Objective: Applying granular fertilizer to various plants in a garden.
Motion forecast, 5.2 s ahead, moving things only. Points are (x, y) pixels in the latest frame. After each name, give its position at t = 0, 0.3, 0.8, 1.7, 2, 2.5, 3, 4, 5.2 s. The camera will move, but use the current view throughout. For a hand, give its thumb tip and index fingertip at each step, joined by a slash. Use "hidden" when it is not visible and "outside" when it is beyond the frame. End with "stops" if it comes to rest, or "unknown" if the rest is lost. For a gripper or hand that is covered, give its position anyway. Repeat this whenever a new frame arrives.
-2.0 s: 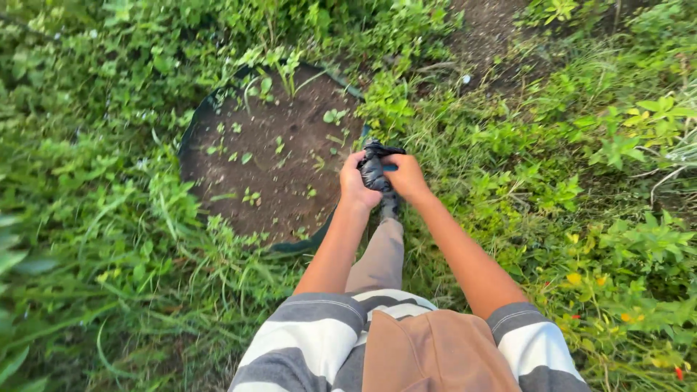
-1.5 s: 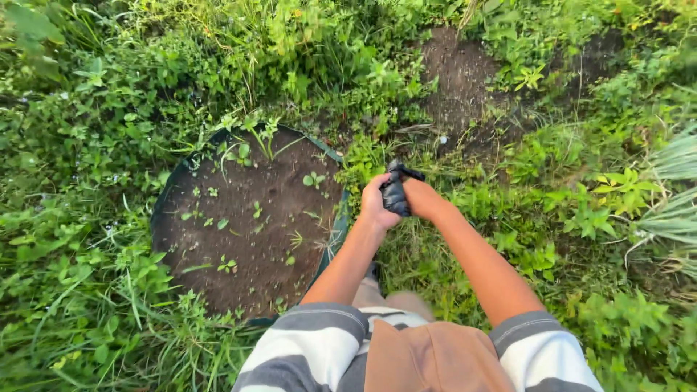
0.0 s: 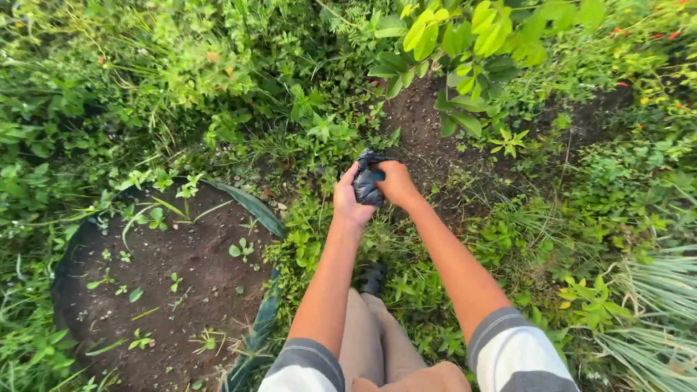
black plastic bag of blue fertilizer: (368, 179) (373, 178) (370, 171) (362, 158) (361, 158) (367, 162) (369, 163) (409, 180) (507, 198)
left hand: (356, 163)/(365, 164) (360, 162)/(368, 166) (359, 158)/(367, 161) (348, 146)/(357, 148) (348, 146)/(355, 150) (354, 150)/(360, 152) (356, 151)/(361, 155) (405, 167)/(410, 171) (500, 184)/(508, 187)
right hand: (376, 185)/(373, 171) (377, 174)/(374, 171) (375, 168)/(374, 164) (398, 125)/(397, 121) (412, 119)/(413, 113) (451, 154)/(450, 152) (422, 146)/(423, 142) (416, 185)/(413, 178) (502, 205)/(502, 197)

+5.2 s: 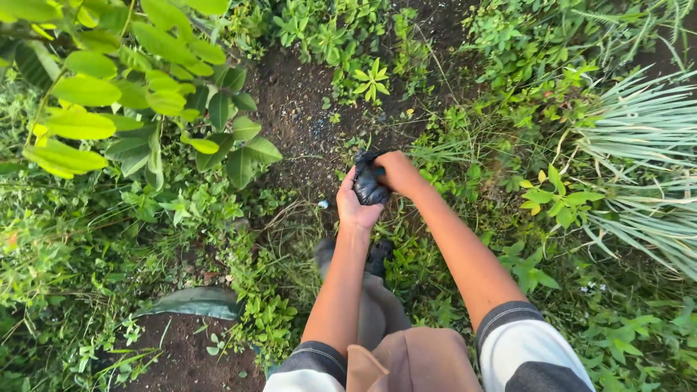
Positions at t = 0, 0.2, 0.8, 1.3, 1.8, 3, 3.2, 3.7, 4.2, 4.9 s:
black plastic bag of blue fertilizer: (369, 179) (379, 164) (381, 98) (385, 70) (384, 53) (368, 30) (358, 31) (338, 7) outside outside
left hand: (353, 166)/(362, 166) (362, 151)/(372, 150) (363, 88)/(374, 85) (362, 64)/(373, 62) (362, 54)/(371, 53) (351, 26)/(359, 20) (341, 31)/(350, 22) (321, 4)/(329, 1) outside outside
right hand: (379, 179)/(374, 169) (386, 162)/(381, 151) (407, 70)/(395, 74) (442, 5)/outside (450, 5)/outside (372, 32)/(371, 32) (368, 38)/(365, 39) (352, 3)/outside outside outside

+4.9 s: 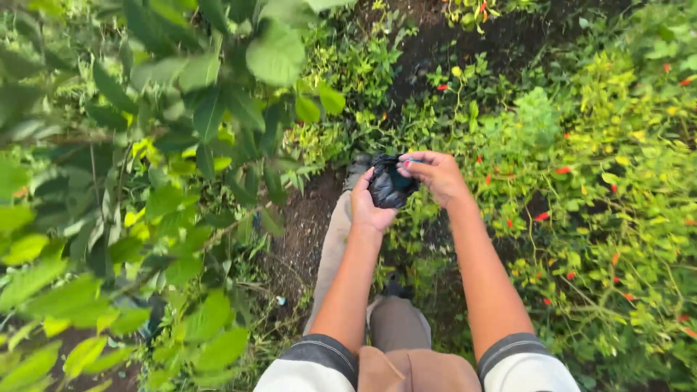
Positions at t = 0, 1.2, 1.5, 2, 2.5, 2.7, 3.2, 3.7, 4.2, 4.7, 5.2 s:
black plastic bag of blue fertilizer: (390, 182) (383, 91) (386, 72) (393, 50) (400, 41) (411, 35) (417, 35) (435, 15) outside outside outside
left hand: (371, 168)/(382, 165) (363, 83)/(372, 81) (368, 63)/(377, 62) (374, 40)/(383, 39) (384, 34)/(393, 32) (392, 30)/(401, 29) (398, 28)/(406, 30) (422, 6)/(433, 5) outside outside outside
right hand: (408, 165)/(404, 158) (420, 52)/(416, 46) (428, 43)/(416, 39) (452, 37)/(442, 33) (458, 29)/(453, 29) (459, 35)/(456, 32) (473, 43)/(474, 40) (444, 11)/(438, 9) (454, 6)/(452, 9) outside outside

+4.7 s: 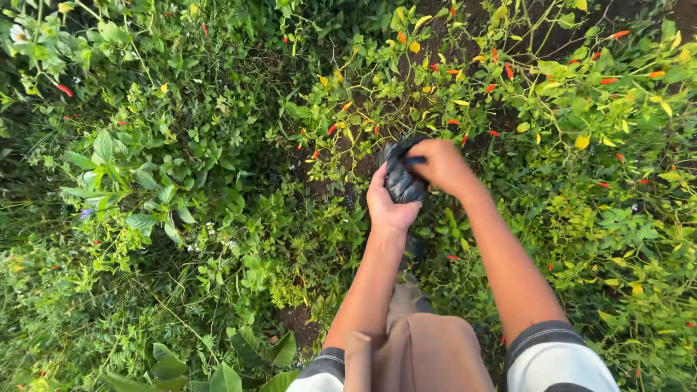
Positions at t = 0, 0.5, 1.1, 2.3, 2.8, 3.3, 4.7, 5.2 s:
black plastic bag of blue fertilizer: (403, 173) (435, 125) (438, 61) (443, 64) (427, 96) (463, 48) outside outside
left hand: (385, 164)/(395, 162) (408, 119)/(420, 111) (409, 68)/(422, 57) (417, 62)/(432, 50) (406, 88)/(416, 80) (438, 39)/(454, 28) outside outside
right hand: (413, 171)/(410, 161) (475, 43)/(464, 41) (473, 29)/(469, 27) (455, 50)/(446, 46) (420, 96)/(420, 96) (467, 60)/(460, 50) outside (656, 15)/(647, 7)

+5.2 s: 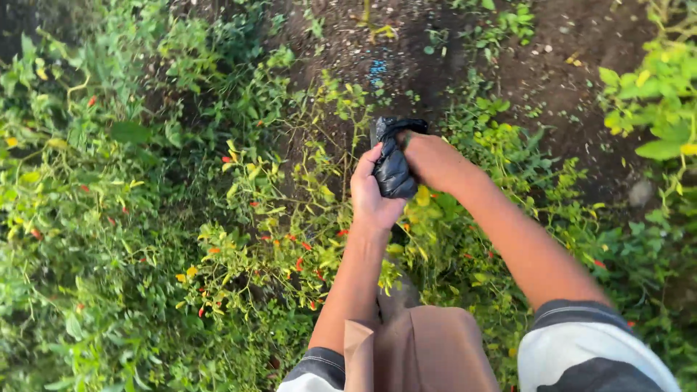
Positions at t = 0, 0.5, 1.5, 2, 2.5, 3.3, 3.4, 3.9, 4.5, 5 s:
black plastic bag of blue fertilizer: (394, 159) (416, 180) (508, 140) (551, 92) (586, 51) (595, 49) (599, 51) (595, 65) (556, 119) (542, 170)
left hand: (378, 145)/(382, 158) (400, 161)/(406, 173) (493, 116)/(515, 113) (533, 72)/(552, 69) (567, 29)/(579, 31) (584, 25)/(592, 33) (587, 28)/(596, 36) (586, 42)/(596, 50) (554, 97)/(559, 104) (545, 150)/(556, 156)
right hand: (407, 162)/(400, 155) (425, 185)/(423, 180) (541, 121)/(536, 109) (645, 49)/(633, 36) (616, 50)/(613, 51) (591, 122)/(589, 121) (604, 119)/(598, 120) (582, 112)/(578, 111) (550, 122)/(547, 112) (532, 168)/(528, 168)

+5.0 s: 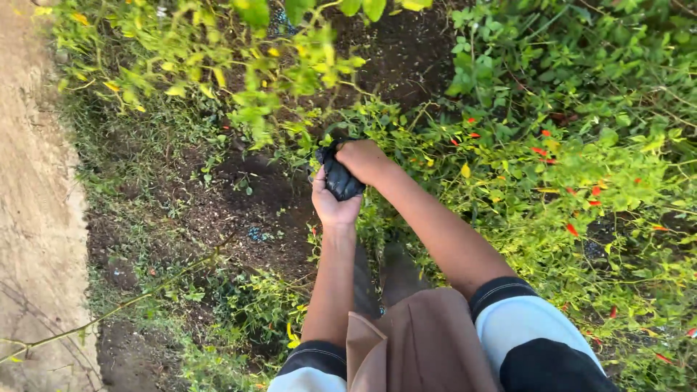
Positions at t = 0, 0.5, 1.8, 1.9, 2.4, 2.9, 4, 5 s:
black plastic bag of blue fertilizer: (340, 172) (354, 174) (357, 166) (361, 166) (394, 165) (455, 184) (519, 258) (499, 279)
left hand: (322, 168)/(330, 158) (336, 167)/(343, 164) (335, 163)/(345, 158) (339, 162)/(351, 156) (380, 152)/(385, 158) (439, 168)/(447, 175) (497, 251)/(519, 247) (480, 280)/(496, 274)
right hand: (346, 163)/(347, 163) (359, 165)/(363, 167) (419, 128)/(414, 117) (408, 140)/(399, 132) (402, 174)/(397, 167) (456, 192)/(457, 188) (600, 259)/(596, 251) (532, 243)/(530, 238)

